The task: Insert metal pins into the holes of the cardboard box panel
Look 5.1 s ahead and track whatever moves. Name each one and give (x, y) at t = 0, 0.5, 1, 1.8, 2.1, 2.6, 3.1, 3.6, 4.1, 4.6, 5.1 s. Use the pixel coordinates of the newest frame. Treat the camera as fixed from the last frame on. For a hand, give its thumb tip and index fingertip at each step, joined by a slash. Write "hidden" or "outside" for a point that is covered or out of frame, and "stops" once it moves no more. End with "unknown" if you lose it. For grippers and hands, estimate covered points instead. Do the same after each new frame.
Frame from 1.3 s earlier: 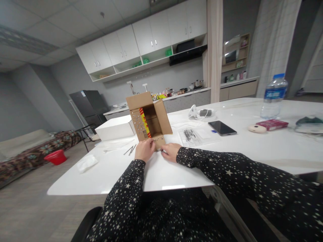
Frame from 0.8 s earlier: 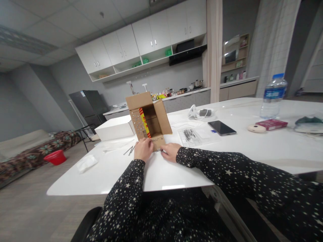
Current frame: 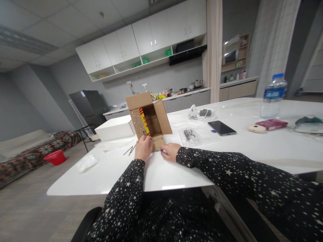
thin metal pin: hidden hidden (147, 139) (158, 145) (159, 148) hidden hidden hidden hidden hidden hidden
left hand: (150, 143)/(152, 140) (149, 142)/(150, 141) (148, 139)/(149, 139) (157, 146)/(159, 146) (157, 147)/(159, 147) (157, 148)/(160, 148) (151, 143)/(151, 140) (151, 143)/(151, 141) (150, 142)/(151, 142) (150, 141)/(150, 141) (150, 139)/(149, 139)

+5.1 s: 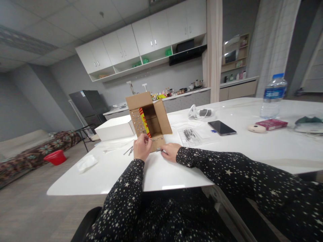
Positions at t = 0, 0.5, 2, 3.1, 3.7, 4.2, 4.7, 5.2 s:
thin metal pin: (148, 138) (158, 143) (160, 148) hidden hidden hidden hidden hidden
left hand: (150, 139)/(149, 139) (155, 145)/(156, 143) (159, 149)/(161, 149) (156, 146)/(157, 145) (153, 144)/(154, 140) (153, 144)/(155, 141) (152, 143)/(155, 141) (150, 143)/(153, 140)

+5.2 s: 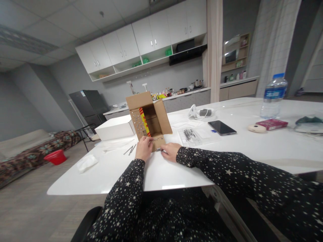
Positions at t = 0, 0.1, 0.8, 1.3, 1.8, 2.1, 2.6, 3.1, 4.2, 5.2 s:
thin metal pin: hidden hidden (152, 138) (154, 137) (159, 143) (160, 144) (160, 148) hidden hidden hidden
left hand: (150, 143)/(153, 140) (151, 143)/(153, 140) (151, 140)/(152, 139) (153, 140)/(153, 138) (155, 144)/(156, 142) (156, 145)/(157, 144) (157, 147)/(159, 147) (156, 145)/(157, 144) (153, 143)/(154, 140) (153, 143)/(153, 140)

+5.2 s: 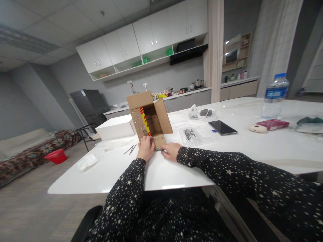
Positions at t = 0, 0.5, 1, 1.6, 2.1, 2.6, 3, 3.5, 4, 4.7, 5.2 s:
thin metal pin: hidden hidden (153, 136) (152, 136) (149, 134) (161, 138) (163, 141) (163, 142) (161, 146) hidden hidden
left hand: (153, 142)/(153, 140) (153, 140)/(153, 139) (154, 139)/(153, 139) (154, 138)/(153, 138) (152, 134)/(150, 136) (160, 140)/(160, 140) (160, 142)/(161, 141) (158, 143)/(159, 142) (158, 145)/(160, 145) (155, 141)/(155, 139) (154, 140)/(155, 140)

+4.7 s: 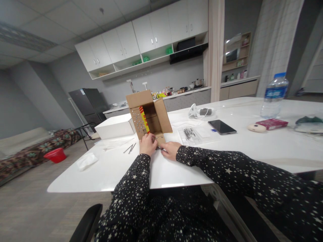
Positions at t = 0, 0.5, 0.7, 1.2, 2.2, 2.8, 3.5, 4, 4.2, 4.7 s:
thin metal pin: hidden hidden hidden (154, 137) (161, 139) (163, 141) (163, 143) hidden hidden hidden
left hand: (155, 140)/(155, 138) (154, 139)/(155, 139) (154, 138)/(155, 138) (155, 139)/(155, 138) (158, 139)/(158, 138) (159, 141)/(160, 140) (162, 142)/(162, 142) (160, 144)/(162, 143) (160, 144)/(162, 143) (159, 141)/(160, 141)

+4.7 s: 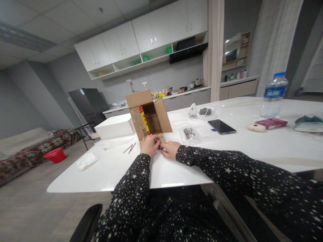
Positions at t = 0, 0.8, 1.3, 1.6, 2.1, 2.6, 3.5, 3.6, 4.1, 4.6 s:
thin metal pin: hidden hidden hidden hidden (154, 136) (159, 137) (162, 141) (162, 141) (162, 144) hidden

